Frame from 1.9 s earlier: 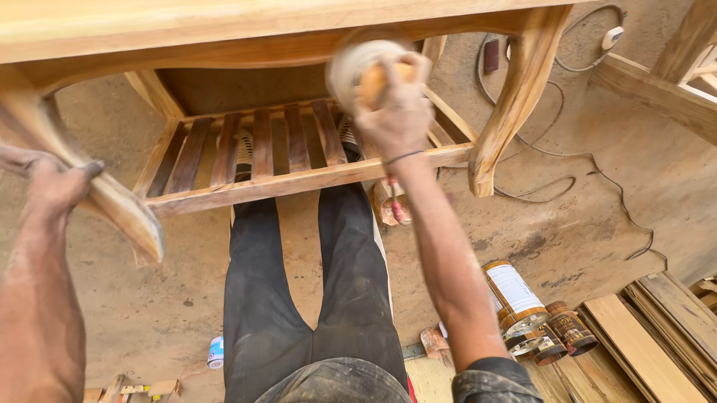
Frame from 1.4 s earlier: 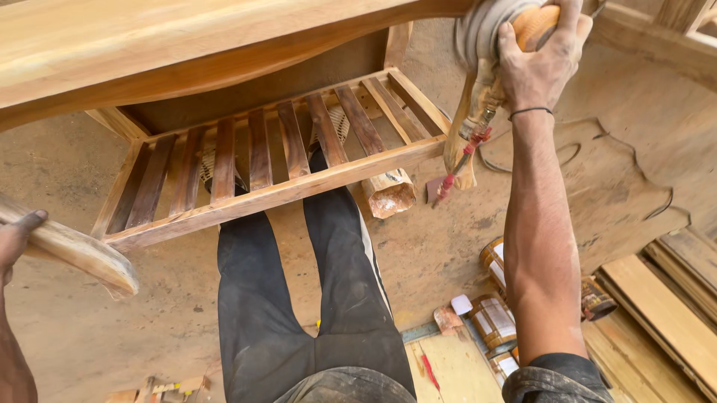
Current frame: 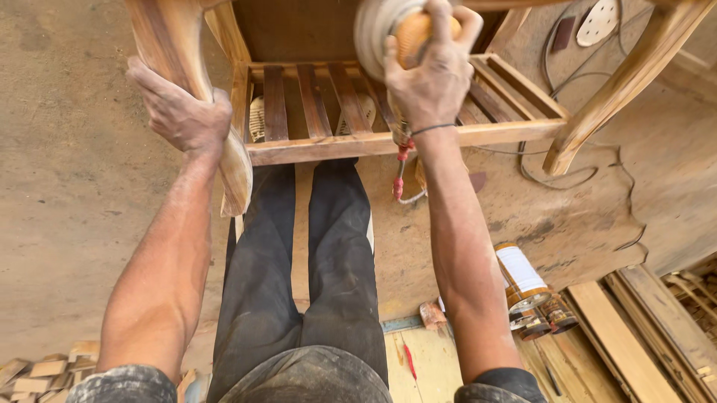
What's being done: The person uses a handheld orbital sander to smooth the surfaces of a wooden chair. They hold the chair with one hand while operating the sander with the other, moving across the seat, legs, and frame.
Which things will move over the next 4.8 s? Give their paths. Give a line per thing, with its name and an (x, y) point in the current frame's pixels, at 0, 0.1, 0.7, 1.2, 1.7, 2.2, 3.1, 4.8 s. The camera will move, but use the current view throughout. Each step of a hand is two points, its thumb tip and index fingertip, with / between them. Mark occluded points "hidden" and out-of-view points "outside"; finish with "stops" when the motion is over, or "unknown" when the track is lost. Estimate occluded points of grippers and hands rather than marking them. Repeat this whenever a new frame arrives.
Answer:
wooden table with slatted shelf: (358, 73) (358, 74) (351, 72) (392, 64) (365, 62) (374, 50) (339, 70) (321, 71)
orange corded orbital sander: (406, 39) (400, 42) (469, 42) (289, 25) (196, 17) (196, 50) (353, 35) (480, 53)
left hand: (207, 94)/(128, 59) (203, 96)/(125, 62) (201, 95)/(117, 64) (164, 58)/(180, 54) (203, 121)/(219, 118) (255, 185)/(245, 172) (179, 117)/(209, 121) (124, 137)/(139, 139)
right hand: (394, 40)/(427, 4) (392, 47)/(425, 12) (460, 40)/(504, 3) (280, 37)/outside (201, 39)/outside (210, 74)/(177, 43) (347, 43)/(371, 8) (468, 52)/(511, 29)

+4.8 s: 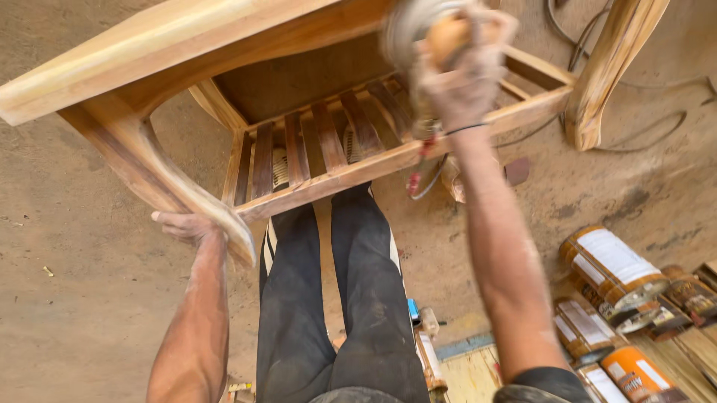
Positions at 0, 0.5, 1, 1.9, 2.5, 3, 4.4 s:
wooden table with slatted shelf: (314, 106) (324, 99) (324, 103) (345, 89) (341, 87) (327, 97) (247, 116)
orange corded orbital sander: (435, 39) (466, 27) (494, 16) (131, 127) (493, 1) hidden (479, 226)
left hand: (153, 216)/(172, 213) (131, 224)/(147, 222) (147, 214)/(166, 207) (179, 184)/(200, 180) (186, 192)/(182, 203) (108, 202)/(104, 223) (87, 204)/(55, 224)

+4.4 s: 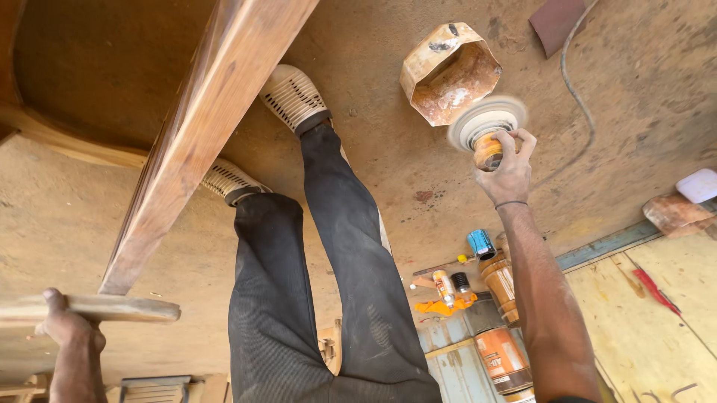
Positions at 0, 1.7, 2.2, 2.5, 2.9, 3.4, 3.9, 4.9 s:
wooden table with slatted shelf: (168, 123) (187, 133) (188, 84) (52, 131) outside hidden hidden hidden
orange corded orbital sander: (488, 140) (470, 118) (515, 231) (546, 272) (589, 363) (617, 275) (636, 295) outside
left hand: (42, 290)/(49, 305) (82, 309)/(83, 314) (63, 260)/(58, 255) (28, 288)/(18, 281) outside unknown
right hand: (475, 162)/(493, 132) (467, 130)/(489, 108) (516, 259)/(546, 228) (544, 303)/(590, 266) (572, 386)/(640, 354) (602, 309)/(664, 271) (608, 315)/(670, 298) outside

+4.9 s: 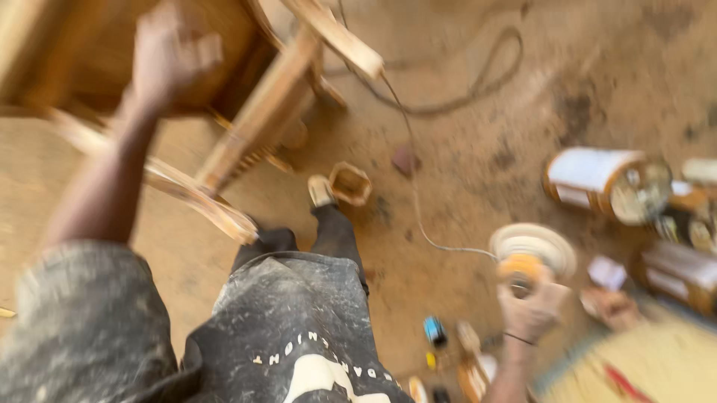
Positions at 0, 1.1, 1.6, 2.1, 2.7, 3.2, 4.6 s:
wooden table with slatted shelf: (207, 90) (196, 48) (197, 66) (189, 55) (186, 51) (191, 48) (183, 49)
orange corded orbital sander: (527, 263) outside outside outside outside outside outside
left hand: (213, 69)/(188, 42) (153, 110)/(123, 111) (142, 134)/(109, 136) (143, 133)/(111, 132) (140, 132)/(104, 124) (142, 132)/(118, 128) (145, 130)/(109, 122)
right hand: (509, 280)/(539, 267) outside outside outside outside outside outside

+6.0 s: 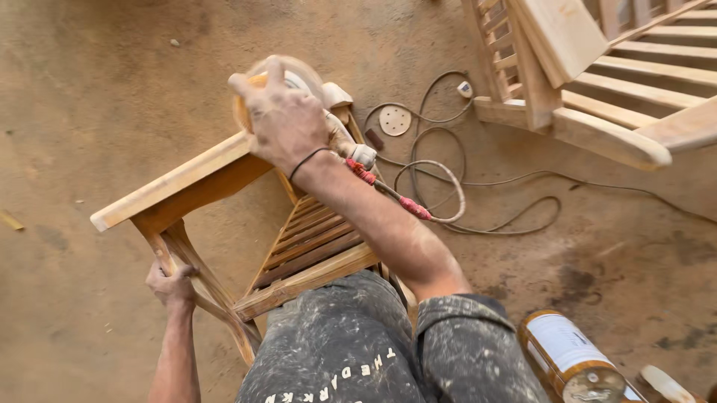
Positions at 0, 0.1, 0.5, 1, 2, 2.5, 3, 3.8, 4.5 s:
wooden table with slatted shelf: (269, 218) (264, 218) (270, 227) (282, 205) (268, 193) (248, 187) (272, 175) (264, 182) (271, 183)
orange corded orbital sander: (280, 98) (268, 102) (297, 85) (364, 78) (181, 117) (91, 156) (254, 57) (181, 119) (163, 124)
left hand: (190, 265)/(180, 260) (187, 268)/(177, 263) (181, 276)/(169, 267) (194, 259)/(181, 252) (220, 217)/(214, 204) (225, 205)/(212, 188) (246, 209)/(230, 194) (236, 214)/(223, 203) (236, 218)/(222, 206)
right hand: (258, 113)/(239, 86) (247, 116)/(230, 100) (297, 99)/(299, 64) (364, 62)/(364, 53) (180, 120)/(163, 94) (96, 159)/(61, 138) (244, 52)/(231, 15) (178, 117)/(160, 88) (163, 125)/(139, 98)

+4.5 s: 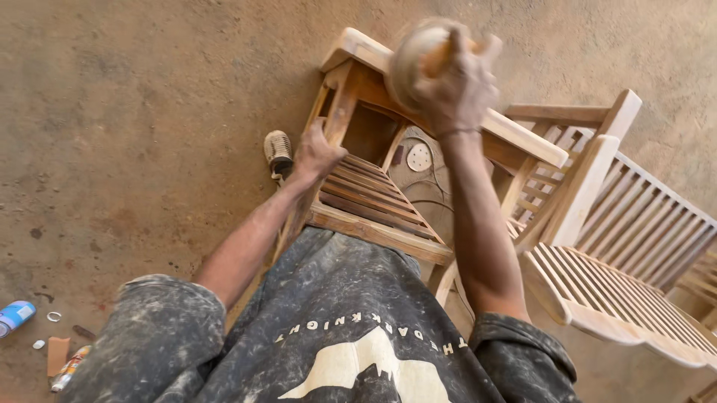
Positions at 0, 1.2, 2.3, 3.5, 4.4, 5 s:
wooden table with slatted shelf: (392, 157) (387, 170) (377, 169) (399, 167) (399, 170) (403, 173)
orange corded orbital sander: (431, 64) (543, 158) (472, 117) (399, 58) (511, 138) (559, 155)
left hand: (338, 149)/(325, 122) (317, 146)/(305, 128) (295, 138)/(281, 101) (337, 105)/(304, 53) (319, 151)/(300, 113) (309, 155)/(299, 117)
right hand: (428, 63)/(451, 36) (544, 150)/(570, 149) (477, 105)/(490, 91) (386, 65)/(408, 34) (504, 134)/(532, 127) (561, 151)/(588, 144)

